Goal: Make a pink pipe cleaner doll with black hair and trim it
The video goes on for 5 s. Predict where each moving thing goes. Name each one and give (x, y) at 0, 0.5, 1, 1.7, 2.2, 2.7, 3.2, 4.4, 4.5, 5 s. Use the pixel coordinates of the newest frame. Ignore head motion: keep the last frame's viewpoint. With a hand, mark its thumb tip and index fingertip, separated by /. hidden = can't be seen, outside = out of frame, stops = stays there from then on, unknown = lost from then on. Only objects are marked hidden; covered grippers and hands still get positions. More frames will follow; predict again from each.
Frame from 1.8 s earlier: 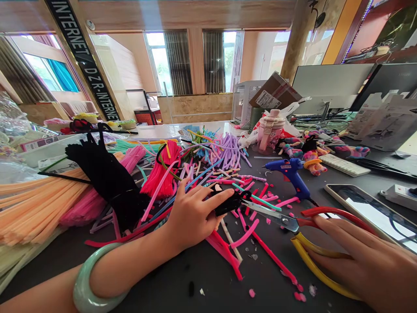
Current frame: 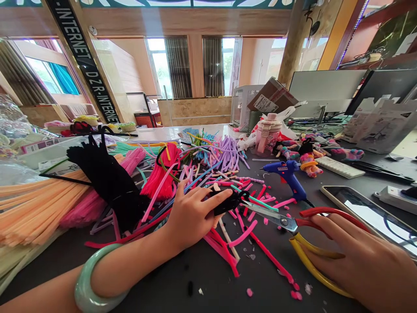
red and yellow handled scissors: (289, 224) (290, 225) (292, 224) (293, 227) (297, 227) (297, 229) (294, 229) (292, 225) (293, 226) (294, 227)
pink pipe cleaner doll with black hair: (223, 203) (223, 202) (223, 201) (223, 196) (230, 207) (230, 210) (230, 210) (233, 211) (233, 211) (236, 216)
left hand: (218, 206)/(230, 191) (219, 205)/(231, 191) (218, 205)/(231, 190) (215, 203)/(225, 175) (220, 211)/(232, 192) (216, 218)/(230, 198) (215, 218)/(230, 200) (232, 219)/(235, 201) (233, 221)/(236, 202) (233, 227)/(241, 205)
right hand: (308, 241)/(308, 223) (309, 239)/(307, 228) (309, 237)/(317, 226) (311, 237)/(313, 228) (315, 241)/(316, 231) (315, 243)/(315, 233) (315, 240)/(308, 232) (307, 236)/(308, 226) stops

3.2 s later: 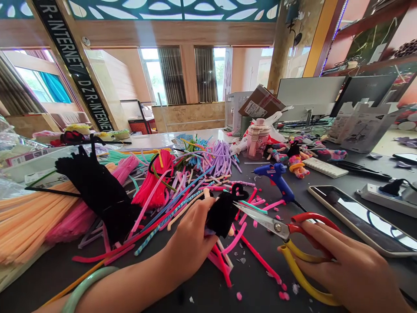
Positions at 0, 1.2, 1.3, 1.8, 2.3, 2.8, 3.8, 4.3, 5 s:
pink pipe cleaner doll with black hair: (220, 216) (222, 216) (222, 217) (225, 222) (231, 224) (232, 228) stops
left hand: (206, 224)/(219, 205) (222, 224)/(224, 206) (222, 226)/(225, 207) (222, 232)/(228, 210) (228, 235)/(233, 213) (228, 241)/(233, 217) (226, 243)/(233, 219) stops
right hand: (300, 240)/(294, 232) (292, 237)/(294, 227) (289, 239)/(294, 227) (286, 243)/(294, 228) (290, 241)/(298, 231) (290, 244)/(300, 232) (292, 244)/(298, 234) (296, 244)/(299, 233) (296, 244)/(301, 235)

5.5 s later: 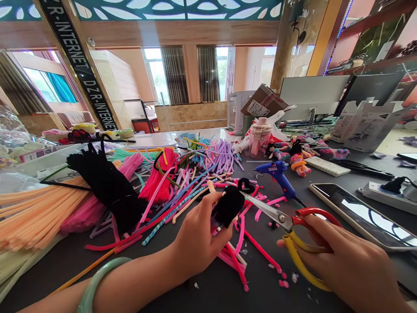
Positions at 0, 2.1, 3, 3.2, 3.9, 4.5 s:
pink pipe cleaner doll with black hair: (226, 209) (224, 206) (224, 201) (224, 201) stops
left hand: (223, 219)/(226, 200) (224, 218)/(226, 194) (222, 217)/(221, 186) (221, 216)/(221, 186) (225, 217)/(223, 187) (224, 217)/(224, 188)

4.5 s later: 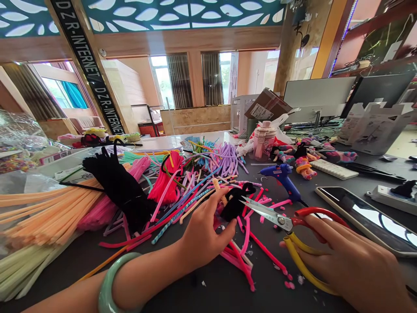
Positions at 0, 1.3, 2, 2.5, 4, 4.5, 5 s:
left hand: (230, 218)/(229, 190) (228, 218)/(229, 191) (230, 214)/(228, 190) (229, 216)/(231, 200) (229, 217)/(233, 208) stops
right hand: (300, 234)/(304, 223) (305, 237)/(301, 229) (302, 237)/(299, 227) (297, 235)/(300, 227) (304, 240)/(301, 231) (294, 240)/(301, 227) (299, 237)/(299, 230)

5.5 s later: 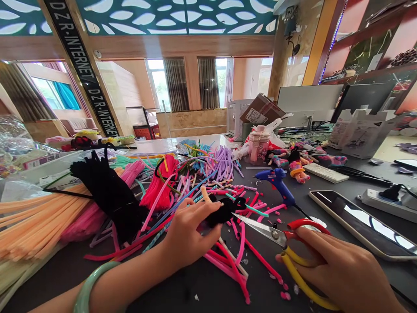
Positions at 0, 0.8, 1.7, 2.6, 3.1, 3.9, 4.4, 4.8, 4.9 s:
red and yellow handled scissors: (278, 237) (273, 248) (272, 250) (274, 242) (279, 236) (282, 230) stops
pink pipe cleaner doll with black hair: (218, 214) (207, 242) (207, 242) (208, 229) (212, 221) (221, 218) (221, 219) (222, 225) (222, 225)
left hand: (216, 220)/(223, 210) (198, 250)/(216, 245) (193, 249)/(214, 244) (198, 237)/(218, 229) (209, 230)/(222, 217) (220, 229)/(227, 213) (223, 230)/(226, 215) (225, 236)/(229, 218) (225, 236)/(228, 218)
right hand: (294, 243)/(294, 237) (302, 243)/(290, 242) (294, 249)/(286, 242) (302, 244)/(291, 237) (294, 243)/(299, 234) (302, 239)/(303, 231) (302, 238)/(300, 232) (294, 237)/(299, 232) (295, 236)/(298, 232)

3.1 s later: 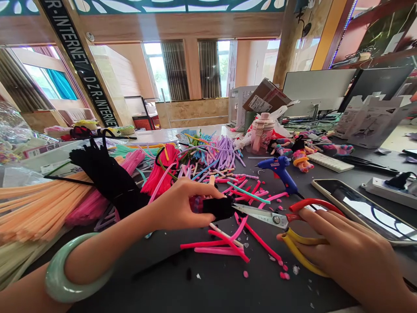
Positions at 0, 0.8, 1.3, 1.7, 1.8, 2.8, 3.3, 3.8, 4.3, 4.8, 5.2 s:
red and yellow handled scissors: (280, 222) (284, 216) (284, 217) (283, 218) (284, 219) (283, 218) (282, 217) (281, 216) (282, 220) (293, 214) (299, 215)
pink pipe cleaner doll with black hair: (214, 207) (222, 204) (222, 205) (223, 211) (223, 211) (224, 211) (224, 208) (223, 209) (226, 212) (226, 208) (222, 203)
left hand: (211, 215)/(223, 203) (221, 215)/(228, 199) (224, 216)/(228, 202) (226, 221)/(230, 204) (226, 221)/(230, 204) (225, 219)/(229, 203) (225, 219)/(228, 201) (224, 219)/(227, 202) (225, 222)/(231, 204) (224, 219)/(229, 203) (223, 214)/(226, 197)
right hand: (295, 229)/(301, 221) (305, 224)/(305, 217) (305, 224)/(302, 218) (296, 223)/(301, 218) (297, 222)/(300, 218) (293, 225)/(304, 219) (289, 226)/(297, 213) (298, 227)/(299, 215) (291, 229)/(299, 217) (297, 224)/(302, 217) (298, 223)/(308, 218)

